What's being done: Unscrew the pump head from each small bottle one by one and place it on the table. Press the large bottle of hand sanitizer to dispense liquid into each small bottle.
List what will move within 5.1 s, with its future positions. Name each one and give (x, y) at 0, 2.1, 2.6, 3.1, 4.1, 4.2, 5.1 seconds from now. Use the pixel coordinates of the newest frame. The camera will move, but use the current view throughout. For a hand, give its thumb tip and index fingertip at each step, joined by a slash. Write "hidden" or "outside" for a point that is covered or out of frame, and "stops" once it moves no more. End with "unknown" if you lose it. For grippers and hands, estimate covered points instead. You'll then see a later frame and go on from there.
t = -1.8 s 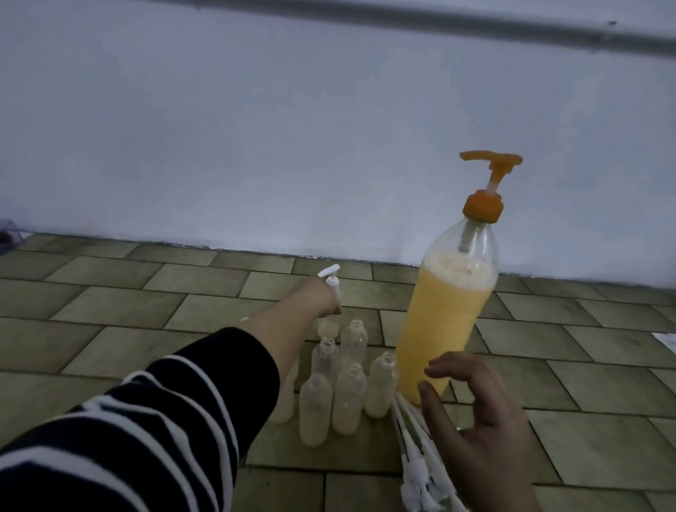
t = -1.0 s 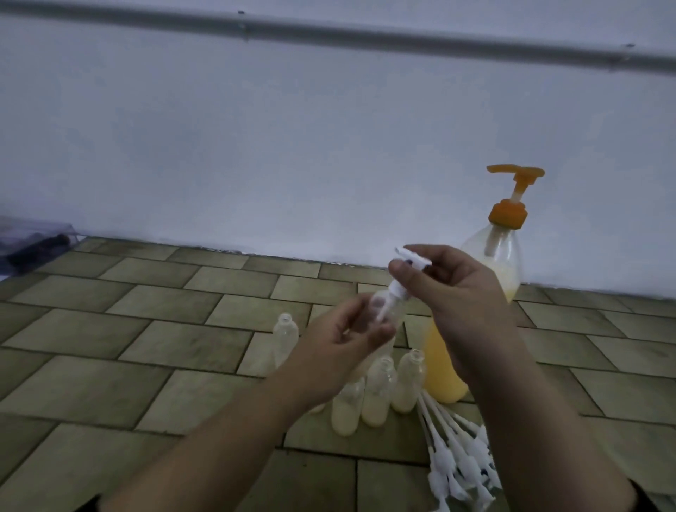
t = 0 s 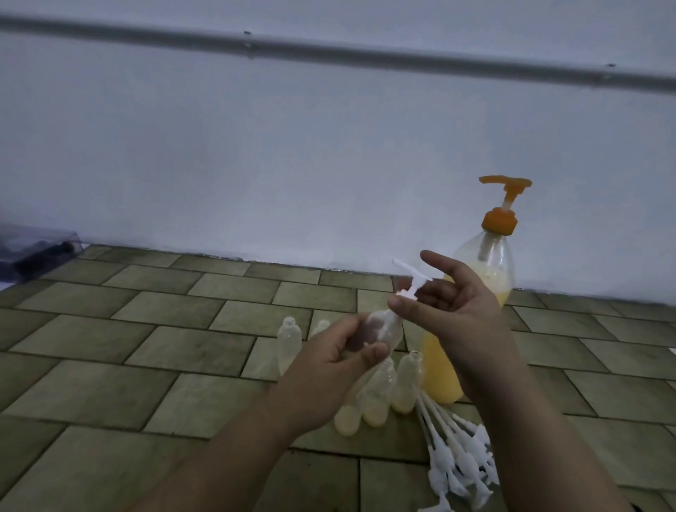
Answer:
small clear plastic bottle: (373, 340) (346, 336) (343, 330) (343, 330) hidden hidden hidden
white pump head: (410, 283) (456, 460) (462, 459) hidden hidden hidden hidden
small clear plastic bottle: (288, 344) (288, 344) (288, 344) (290, 347) (436, 218) (449, 216) (456, 215)
left hand: (386, 345)/(390, 318) (352, 331)/(351, 312) (289, 264)/(284, 251) (298, 353)/(282, 327) (445, 223)/(431, 204) (458, 220)/(442, 201) (467, 224)/(454, 194)
right hand: (393, 305)/(415, 252) (441, 432)/(409, 446) (464, 436)/(429, 449) (497, 379)/(492, 351) (512, 184)/(495, 164) (511, 183)/(495, 165) (512, 192)/(483, 192)

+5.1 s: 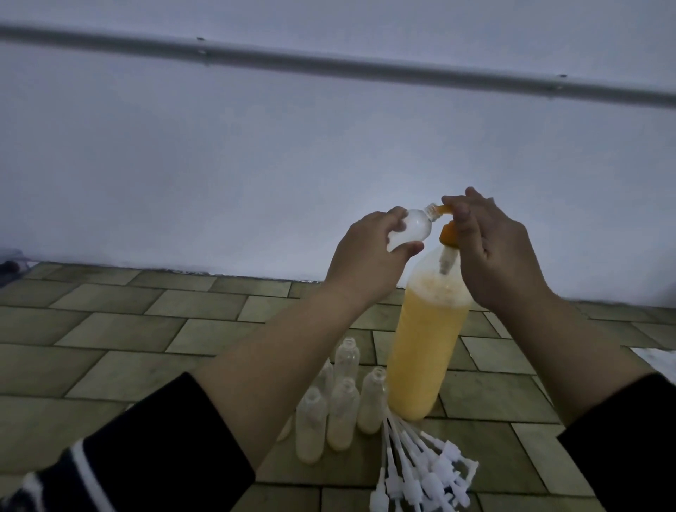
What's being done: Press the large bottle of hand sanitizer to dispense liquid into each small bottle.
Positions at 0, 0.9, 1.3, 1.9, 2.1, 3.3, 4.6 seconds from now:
small clear plastic bottle: (408, 229) (413, 227) (414, 217) (416, 219) (411, 229) (419, 219) (417, 224)
left hand: (421, 238)/(408, 206) (424, 236)/(413, 202) (425, 228)/(414, 196) (425, 231)/(416, 199) (423, 242)/(413, 210) (427, 231)/(418, 196) (426, 235)/(417, 201)
right hand: (462, 205)/(437, 204) (469, 199)/(445, 201) (476, 188)/(450, 191) (479, 192)/(449, 198) (470, 201)/(444, 212) (468, 198)/(459, 184) (471, 201)/(451, 200)

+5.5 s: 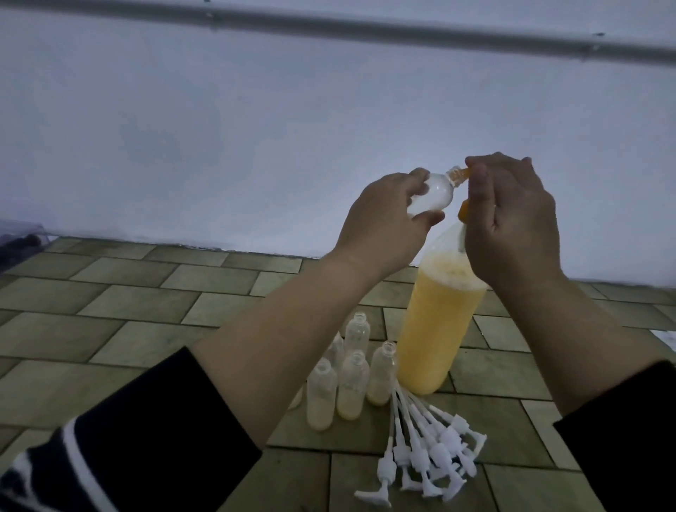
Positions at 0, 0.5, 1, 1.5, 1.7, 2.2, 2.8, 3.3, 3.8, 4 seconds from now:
small clear plastic bottle: (430, 195) (429, 199) (360, 219) (223, 357) (231, 370) (223, 367) (223, 367) (223, 367) hidden hidden
small clear plastic bottle: (297, 398) (297, 398) (297, 398) (297, 398) (297, 398) (297, 398) (279, 385) (299, 247) (424, 197) (419, 194)
left hand: (440, 208)/(431, 173) (440, 207)/(431, 175) (381, 210)/(368, 182) (241, 350)/(226, 323) (247, 364)/(234, 339) (288, 389)/(278, 357) (298, 380)/(282, 357) (341, 252)/(313, 213) (433, 208)/(417, 174) (429, 205)/(412, 174)
right hand: (485, 165)/(464, 171) (484, 164)/(459, 181) (496, 146)/(477, 172) (487, 160)/(472, 154) (483, 166)/(475, 151) stops

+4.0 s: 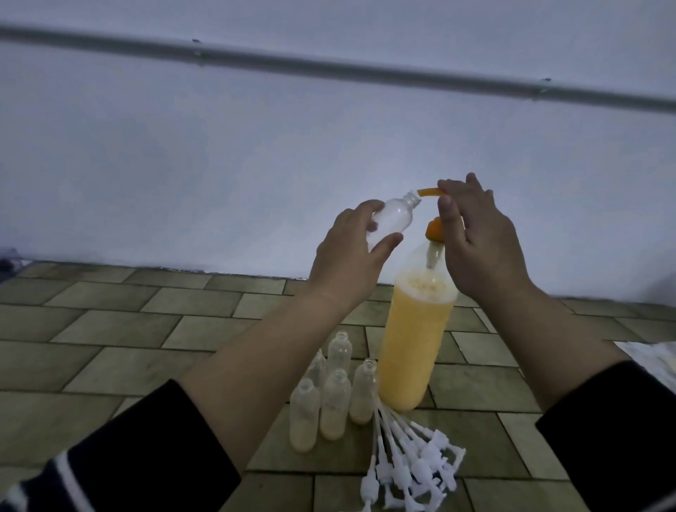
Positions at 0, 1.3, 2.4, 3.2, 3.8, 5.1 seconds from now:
small clear plastic bottle: (388, 222) (391, 218) (401, 207) (400, 220) (397, 223) (406, 215)
left hand: (401, 230)/(386, 201) (396, 226)/(396, 191) (404, 216)/(403, 181) (404, 230)/(403, 192) (399, 232)/(400, 196) (406, 223)/(409, 182)
right hand: (446, 196)/(438, 182) (437, 208)/(427, 200) (458, 194)/(433, 194) (450, 211)/(437, 202) (453, 214)/(435, 205) (468, 205)/(446, 196)

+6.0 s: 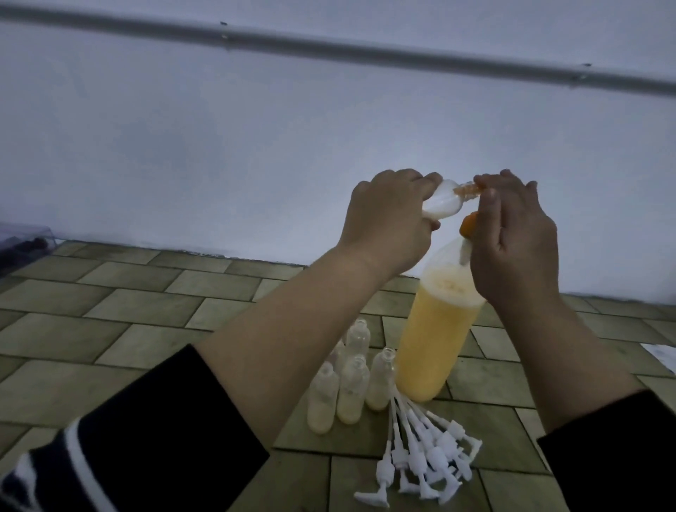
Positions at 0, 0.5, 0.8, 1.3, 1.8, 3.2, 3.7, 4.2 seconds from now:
small clear plastic bottle: (437, 201) (437, 206) (397, 206) (274, 381) (268, 396) hidden hidden (280, 413)
small clear plastic bottle: (322, 398) (322, 398) (322, 398) (322, 398) (322, 398) (416, 197) (430, 197) (432, 195)
left hand: (435, 210)/(437, 169) (434, 214)/(439, 171) (402, 222)/(392, 188) (289, 364)/(285, 363) (287, 387)/(267, 343) (422, 209)/(404, 179) (433, 205)/(423, 171) (433, 201)/(429, 163)
right hand: (496, 192)/(477, 179) (495, 201)/(481, 184) (486, 184)/(478, 164) (475, 180)/(470, 166) (471, 184)/(470, 166) (488, 180)/(471, 171) (481, 184)/(466, 175) (484, 180)/(459, 181)

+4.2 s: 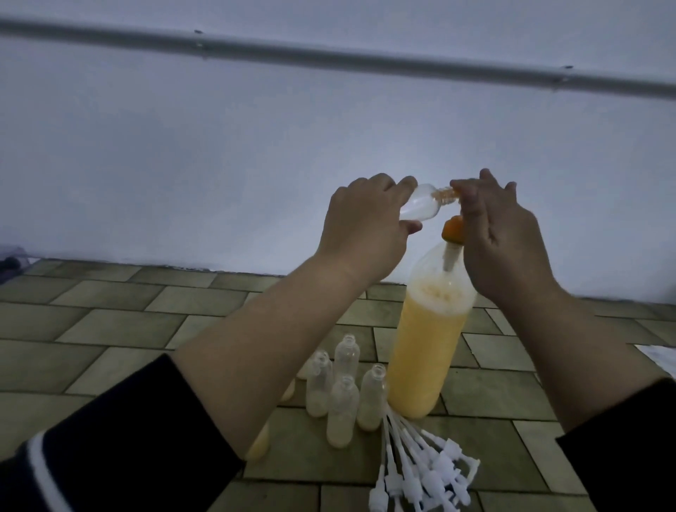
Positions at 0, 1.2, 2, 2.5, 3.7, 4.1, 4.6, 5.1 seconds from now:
right hand: (469, 189)/(444, 189) (474, 207)/(458, 198) (474, 189)/(446, 193) (466, 188)/(442, 192) (480, 204)/(458, 194) (480, 190)/(456, 186) (493, 192)/(466, 186) (484, 194)/(458, 193)

